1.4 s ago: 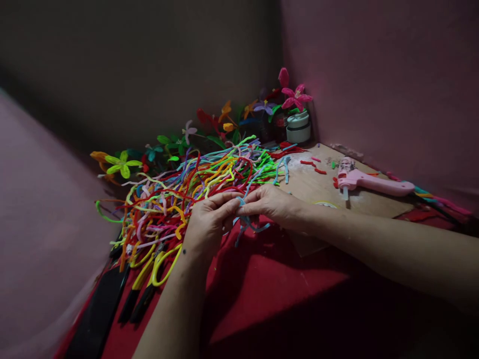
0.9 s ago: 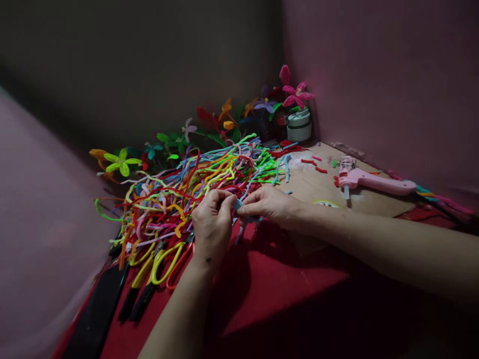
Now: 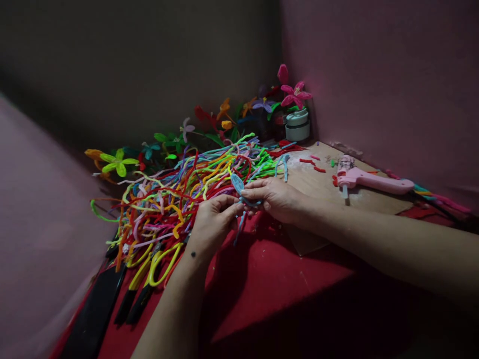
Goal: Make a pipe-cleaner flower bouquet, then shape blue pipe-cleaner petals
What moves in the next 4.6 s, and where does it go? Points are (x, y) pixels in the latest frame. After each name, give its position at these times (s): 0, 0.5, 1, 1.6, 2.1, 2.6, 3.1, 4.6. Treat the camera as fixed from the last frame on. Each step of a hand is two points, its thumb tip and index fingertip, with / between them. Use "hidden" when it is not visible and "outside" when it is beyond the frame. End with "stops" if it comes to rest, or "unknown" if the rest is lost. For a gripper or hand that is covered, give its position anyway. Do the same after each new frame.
light blue pipe-cleaner petal: (239, 187) (238, 186) (235, 191) (240, 191) (238, 190) (235, 194) (239, 196) (235, 210)
left hand: (248, 204)/(245, 211) (240, 202)/(240, 202) (243, 199)/(240, 202) (242, 202)/(243, 201) (246, 199)/(246, 196) (241, 200)/(241, 203) (242, 204)/(243, 206) (241, 203)/(238, 210)
right hand: (241, 193)/(243, 196) (241, 200)/(246, 196) (243, 200)/(240, 202) (246, 196)/(246, 200) (247, 198)/(248, 202) (246, 200)/(246, 204) (248, 205)/(251, 208) (241, 217)/(253, 223)

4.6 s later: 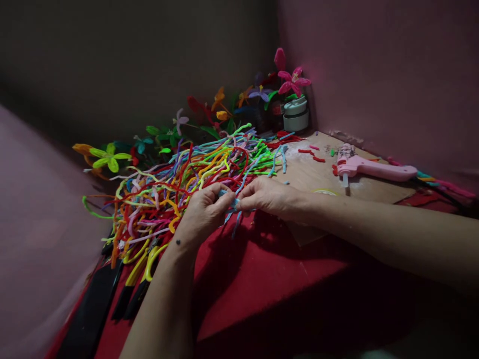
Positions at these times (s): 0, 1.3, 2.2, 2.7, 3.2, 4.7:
light blue pipe-cleaner petal: (231, 201) (233, 202) (233, 207) (235, 208) (238, 184) (244, 172)
left hand: (237, 194)/(234, 202) (233, 189)/(232, 200) (235, 193)/(232, 203) (237, 195)/(234, 203) (238, 192)/(233, 202) (258, 194)/(250, 205)
right hand: (237, 208)/(250, 214) (237, 215)/(244, 219) (236, 217)/(246, 220) (238, 216)/(252, 219) (236, 196)/(247, 205) (239, 182)/(248, 191)

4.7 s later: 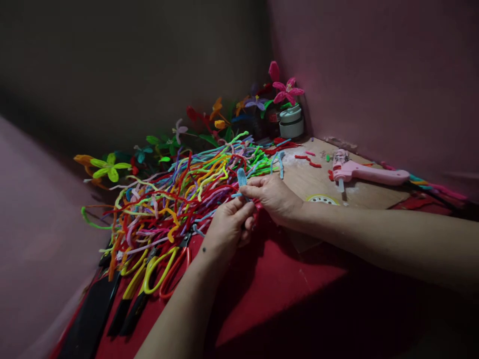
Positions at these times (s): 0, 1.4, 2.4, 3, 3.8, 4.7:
light blue pipe-cleaner petal: (242, 181) (233, 204) (234, 195) (235, 190) (244, 189) (244, 177)
left hand: (256, 202)/(248, 213) (235, 198)/(234, 207) (222, 188)/(222, 199) (238, 201)/(235, 209) (236, 203)/(237, 206) (172, 204)/(171, 205)
right hand: (237, 190)/(247, 199) (240, 214)/(243, 219) (235, 205)/(240, 212) (240, 181)/(242, 195) (238, 199)/(249, 201) (243, 189)/(251, 186)

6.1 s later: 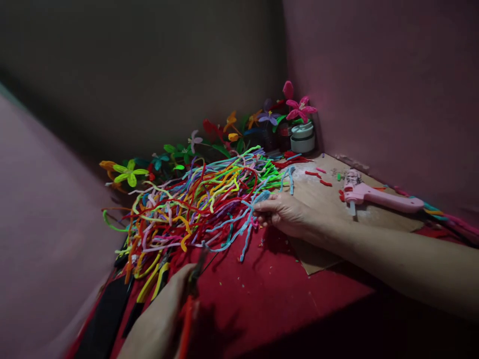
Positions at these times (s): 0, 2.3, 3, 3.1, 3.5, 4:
light blue pipe-cleaner petal: (261, 199) (252, 207) (246, 220) (248, 218) (247, 220) (244, 208)
red-handled scissors: (192, 297) hidden hidden (192, 277) hidden hidden
right hand: (253, 209)/(260, 212) (253, 221)/(257, 221) (249, 232)/(259, 239) (250, 228)/(260, 236) (250, 227)/(259, 237) (252, 223)/(257, 231)

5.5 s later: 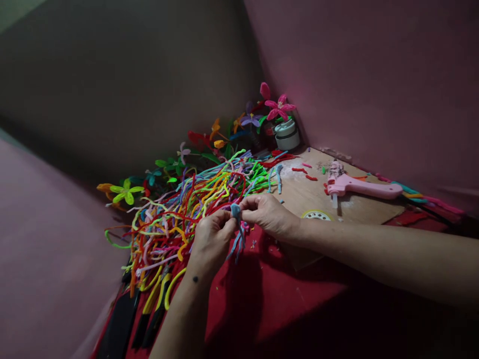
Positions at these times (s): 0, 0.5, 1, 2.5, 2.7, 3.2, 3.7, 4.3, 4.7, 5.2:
light blue pipe-cleaner petal: (237, 214) (236, 212) (238, 212) (236, 209) (236, 209) (237, 208) (238, 209) (238, 178) (279, 168) (293, 176)
left hand: (240, 219)/(239, 230) (234, 219)/(236, 221) (236, 219)/(236, 222) (233, 220)/(233, 221) (234, 220)/(235, 222) (239, 220)/(234, 218) (242, 223)/(240, 226) (239, 192)/(236, 195) (277, 171)/(278, 176) (236, 198)/(235, 200)
right hand: (238, 217)/(238, 218) (236, 215)/(237, 214) (238, 218)/(237, 215) (238, 219)/(238, 219) (238, 219)/(237, 217) (236, 211)/(238, 210) (237, 212)/(243, 214) (242, 233)/(244, 237) (254, 288)/(259, 289) (255, 293)/(259, 295)

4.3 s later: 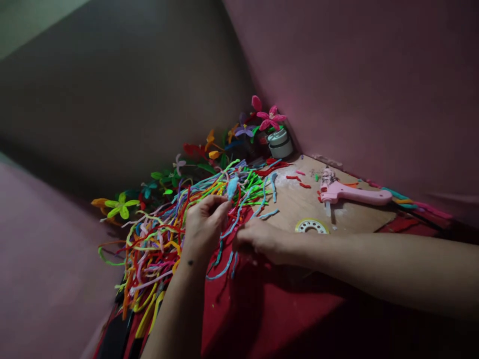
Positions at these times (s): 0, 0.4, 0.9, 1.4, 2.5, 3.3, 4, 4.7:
light blue pipe-cleaner petal: (232, 189) (274, 177) (287, 184) stops
long light blue pipe cleaner: hidden hidden hidden hidden (215, 253) (189, 201) (242, 218) (212, 231)
left hand: (233, 205)/(231, 207) (271, 181)/(273, 186) (230, 210)/(230, 212) (242, 249)/(238, 252) (208, 242)/(212, 246) (182, 227)/(185, 231) (227, 246)/(227, 256) (169, 227)/(167, 229)
right hand: (238, 246)/(239, 250) (250, 305)/(256, 306) (252, 310)/(256, 313) (254, 313)/(256, 319) (233, 251)/(220, 222) (226, 233)/(221, 220) (256, 174)/(257, 172) (241, 191)/(234, 196)

